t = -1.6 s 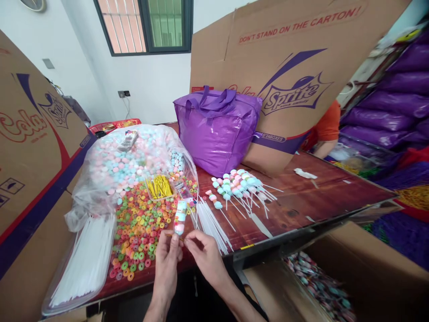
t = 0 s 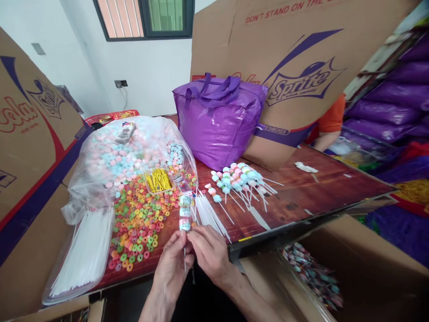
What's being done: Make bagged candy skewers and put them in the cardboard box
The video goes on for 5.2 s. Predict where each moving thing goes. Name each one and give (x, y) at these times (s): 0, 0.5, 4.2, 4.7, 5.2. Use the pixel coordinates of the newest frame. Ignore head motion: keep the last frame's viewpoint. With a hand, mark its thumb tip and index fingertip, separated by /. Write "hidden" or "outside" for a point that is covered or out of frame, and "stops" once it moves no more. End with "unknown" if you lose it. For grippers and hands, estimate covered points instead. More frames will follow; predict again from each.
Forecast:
bagged candy skewer: (185, 214) (204, 238) hidden hidden hidden
left hand: (187, 233)/(184, 235) (202, 234)/(212, 246) unknown
right hand: (192, 236)/(185, 239) (219, 237)/(215, 247) unknown

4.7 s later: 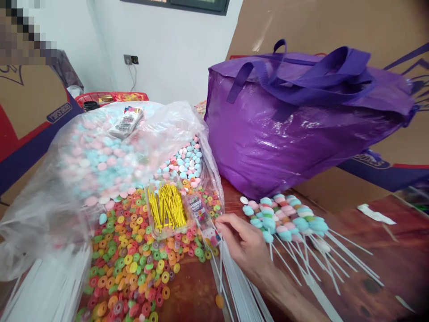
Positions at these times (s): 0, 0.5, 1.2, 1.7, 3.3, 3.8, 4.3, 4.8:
marshmallow candy skewer: (244, 236) (244, 236) (244, 236) (244, 236) (244, 236) (254, 247) (266, 282) (265, 294)
clear printed candy bag: hidden hidden (195, 206) (252, 281) hidden (241, 193) (231, 247) (223, 256)
right hand: (220, 223)/(216, 226) (262, 264)/(257, 267) (246, 300)/(238, 309) (261, 309)/(246, 303) (268, 272)/(262, 273) (286, 284)/(272, 283) outside outside

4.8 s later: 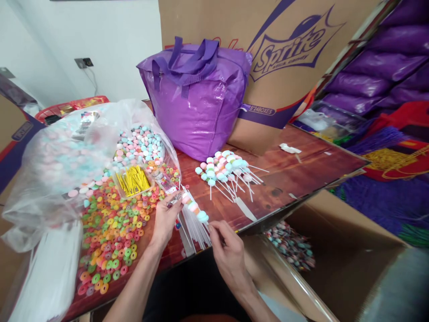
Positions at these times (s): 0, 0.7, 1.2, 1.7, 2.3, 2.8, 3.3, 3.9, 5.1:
marshmallow candy skewer: (195, 208) (190, 215) (197, 202) (201, 204) (201, 204) (201, 204) (201, 204) (201, 204) (200, 219)
clear printed candy bag: (174, 199) (180, 210) (167, 221) (171, 224) (174, 230) (173, 229) (177, 228) (178, 226) (165, 214)
left hand: (183, 198)/(183, 191) (184, 210)/(186, 201) (159, 202)/(164, 194) (159, 209)/(174, 201) (163, 222)/(166, 227) (166, 225)/(164, 226) (159, 222)/(161, 221) (167, 222)/(166, 223) (151, 210)/(152, 212)
right hand: (212, 227)/(207, 232) (202, 230)/(199, 239) (211, 216)/(207, 221) (178, 234)/(178, 238) (191, 228)/(197, 242) (193, 223)/(195, 237) (197, 220)/(204, 236) (200, 219)/(201, 230) (221, 238)/(216, 239)

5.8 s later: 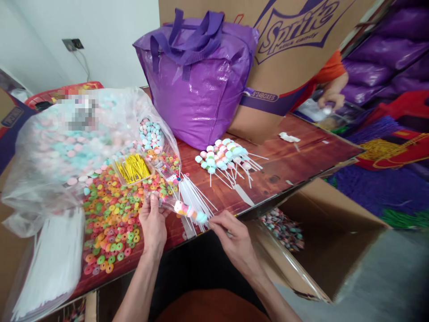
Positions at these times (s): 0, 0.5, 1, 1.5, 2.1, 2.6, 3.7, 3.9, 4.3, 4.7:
marshmallow candy skewer: (191, 213) (185, 211) (181, 210) (173, 206) (171, 204) (162, 200) (107, 217) (105, 215) (108, 213) (103, 216)
clear printed candy bag: (168, 203) (168, 200) (170, 197) (166, 198) (168, 200) (162, 200) (105, 213) (103, 211) (107, 210) (102, 213)
left hand: (157, 194)/(159, 195) (171, 197)/(172, 196) (171, 196)/(176, 196) (170, 197)/(175, 199) (170, 198)/(177, 201) (174, 205)/(179, 204) (111, 231)/(115, 241) (111, 227)/(115, 234) (111, 227)/(115, 233) (108, 229)/(109, 232)
right hand: (212, 221)/(208, 228) (204, 224)/(200, 233) (199, 227)/(195, 235) (191, 224)/(183, 225) (189, 229)/(180, 219) (184, 224)/(185, 237) (141, 166)/(142, 170) (142, 171)/(142, 169) (143, 171)/(142, 171) (143, 167)/(143, 169)

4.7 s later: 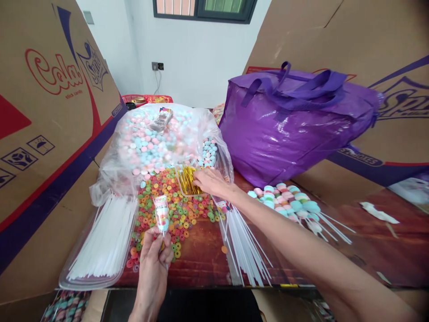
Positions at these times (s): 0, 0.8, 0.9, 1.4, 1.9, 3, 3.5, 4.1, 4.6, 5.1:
marshmallow candy skewer: (162, 216) (166, 217) (166, 217) (169, 214) (205, 219) (214, 225) (212, 224) (220, 226) (238, 246) (342, 287)
clear printed candy bag: (161, 212) (165, 213) (166, 213) (169, 211) (206, 216) (215, 223) (213, 221) (220, 222) (238, 244) (342, 283)
gold twist tie: hidden hidden (197, 180) (200, 177) (199, 235) (213, 248) (210, 245) (222, 249) (242, 261) (330, 315)
left hand: (166, 233)/(160, 234) (170, 235)/(163, 236) (171, 235)/(163, 237) (173, 234)/(167, 234) (203, 240)/(197, 242) (214, 248)/(206, 249) (206, 249)/(205, 250) (222, 248)/(218, 250) (231, 252)/(234, 267) (264, 240)/(261, 238)
right hand: (197, 180)/(197, 182) (202, 180)/(197, 180) (202, 181)/(197, 181) (204, 179)/(198, 182) (199, 238)/(209, 246) (225, 248)/(216, 251) (222, 260)/(213, 252) (231, 258)/(223, 259) (250, 261)/(245, 270) outside/(320, 318)

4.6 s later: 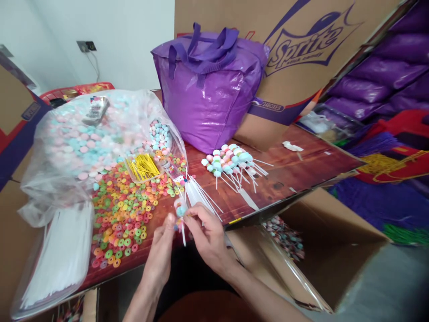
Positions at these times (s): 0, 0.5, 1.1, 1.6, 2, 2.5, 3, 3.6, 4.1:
marshmallow candy skewer: (180, 208) (258, 206) hidden hidden hidden hidden hidden hidden hidden
clear printed candy bag: (180, 207) (258, 204) hidden hidden hidden hidden hidden hidden hidden
gold twist tie: (184, 218) (253, 227) hidden hidden hidden hidden hidden hidden hidden
clear printed candy bag: hidden hidden (180, 180) (165, 200) (177, 208) (179, 199) (168, 197) (169, 199) (169, 202)
marshmallow candy skewer: (210, 168) (210, 168) (210, 168) (210, 168) (210, 168) (210, 168) (210, 164) (204, 202) (204, 204)
left hand: (173, 215)/(182, 226) (206, 196)/(205, 195) (189, 182)/(192, 185) (177, 205)/(175, 203) (170, 202)/(168, 205) (173, 197)/(167, 200) (157, 195)/(154, 199) (154, 199)/(151, 202) (159, 200)/(153, 201)
right hand: (188, 216)/(186, 224) (252, 233)/(248, 232) (211, 207)/(209, 201) (182, 204)/(185, 215) (188, 205)/(191, 221) (203, 188)/(211, 204) (223, 180)/(219, 183) (232, 215)/(226, 217) (234, 216)/(229, 219)

